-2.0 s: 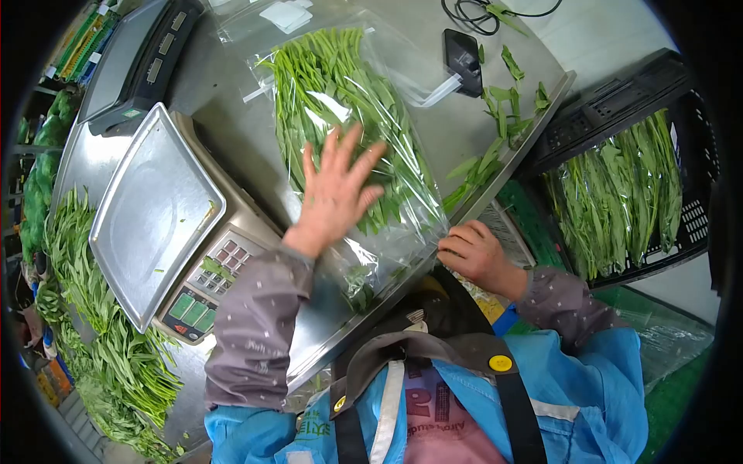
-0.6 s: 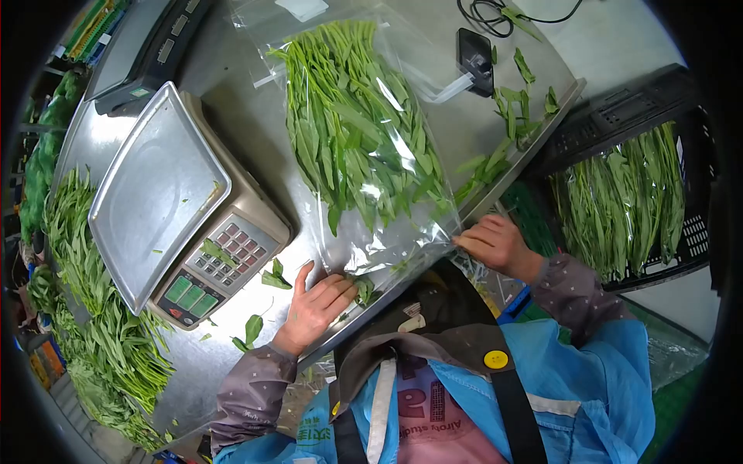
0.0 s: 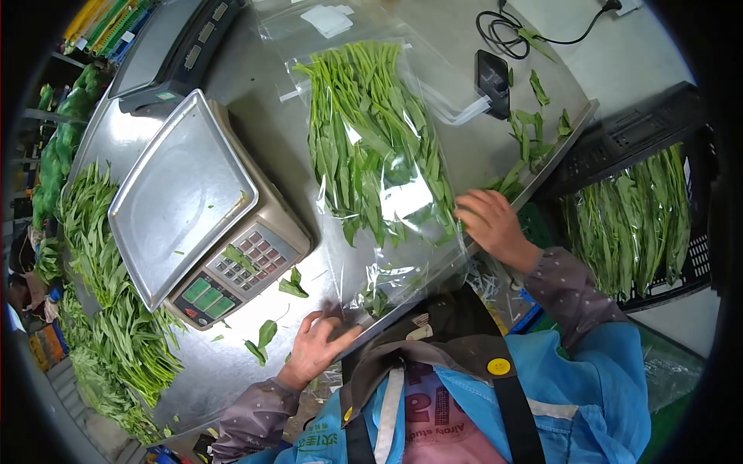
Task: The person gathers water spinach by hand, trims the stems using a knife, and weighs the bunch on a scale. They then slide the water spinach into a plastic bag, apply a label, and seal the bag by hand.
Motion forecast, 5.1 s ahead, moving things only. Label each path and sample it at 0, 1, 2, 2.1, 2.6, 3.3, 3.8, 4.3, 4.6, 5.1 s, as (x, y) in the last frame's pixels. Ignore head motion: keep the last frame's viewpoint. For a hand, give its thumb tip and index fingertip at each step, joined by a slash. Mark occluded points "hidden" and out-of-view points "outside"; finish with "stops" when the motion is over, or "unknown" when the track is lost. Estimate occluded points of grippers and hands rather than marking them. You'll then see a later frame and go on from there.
clear plastic bag of water spinach: (371, 157) (374, 155) (372, 72) (366, 130) (373, 164) (372, 154) (345, 175) (338, 174) (363, 230) (325, 275)
left hand: (337, 341)/(353, 326) (329, 229)/(352, 242) (228, 199)/(280, 177) (260, 195)/(284, 177) (384, 241)/(369, 217) (386, 253)/(376, 224) (373, 271)/(364, 237) (352, 272)/(338, 231) (301, 321)/(292, 241) (244, 337)/(244, 263)
right hand: (473, 226)/(462, 210) (452, 159)/(454, 169) (523, 103)/(492, 102) (489, 98)/(461, 104) (420, 206)/(423, 173) (450, 227)/(452, 174) (420, 228)/(422, 225) (466, 88)/(456, 83) unknown

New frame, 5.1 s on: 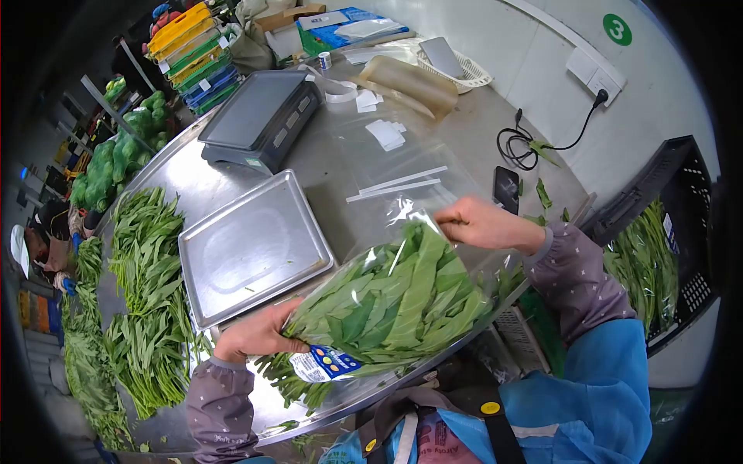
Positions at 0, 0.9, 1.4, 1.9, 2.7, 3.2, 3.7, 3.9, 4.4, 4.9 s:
clear plastic bag of water spinach: (389, 307) (260, 265) (257, 267) (223, 278) (231, 267) (235, 266) (269, 262) (273, 261) (284, 262) (296, 261)
left hand: (309, 353)/(323, 301) (287, 244)/(277, 219) (410, 293)/(404, 250) (417, 307)/(417, 269) (426, 319)/(426, 283) (408, 343)/(412, 301) (236, 251)/(220, 234) (236, 251)/(221, 234) (234, 240)/(224, 222) (260, 238)/(255, 216)
right hand: (444, 237)/(436, 243) (438, 270)/(420, 256) (427, 260)/(411, 261) (270, 254)/(262, 242) (273, 288)/(259, 276) (274, 279)/(273, 272) (293, 272)/(292, 269) (373, 273)/(367, 272) (447, 301)/(443, 292) (426, 298)/(422, 302)

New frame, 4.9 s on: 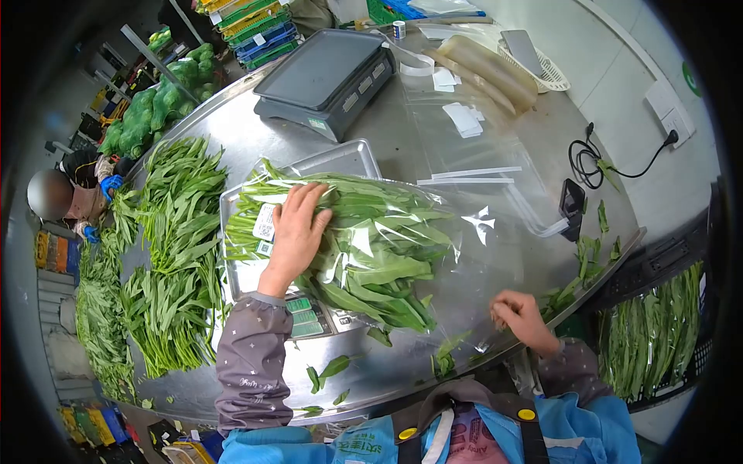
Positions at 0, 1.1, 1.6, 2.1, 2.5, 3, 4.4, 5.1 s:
clear plastic bag of water spinach: (360, 244) (343, 235) (335, 236) (333, 237) (326, 239) (318, 232) stops
left hand: (327, 215)/(324, 188) (303, 211)/(300, 192) (302, 212)/(299, 193) (302, 212)/(298, 193) (296, 212)/(294, 194) (313, 234)/(307, 215) (319, 225)/(320, 214) (320, 225)/(322, 218)
right hand: (494, 309)/(488, 312) (397, 237)/(398, 220) (395, 257)/(401, 252) (383, 242)/(379, 218) (361, 231)/(364, 217) (362, 196)/(364, 204) (356, 225)/(364, 199) (353, 219)/(360, 223)

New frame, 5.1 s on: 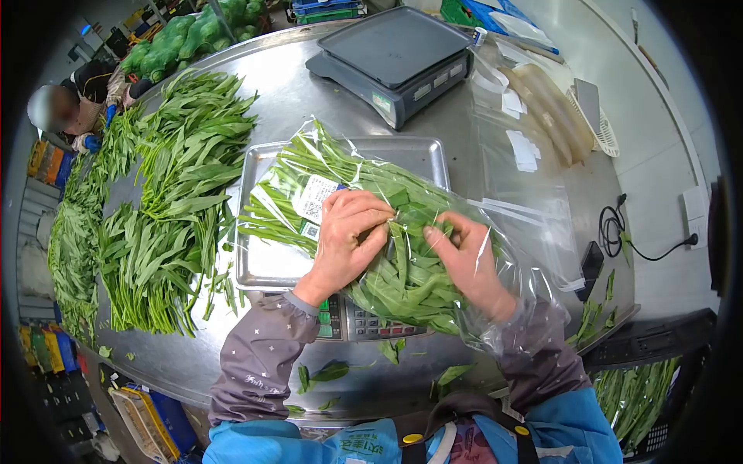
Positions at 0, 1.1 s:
clear plastic bag of water spinach: (381, 232) (400, 260)
left hand: (382, 227)/(387, 220) (315, 241)/(322, 229)
right hand: (426, 234)/(429, 239) (535, 367)/(539, 355)

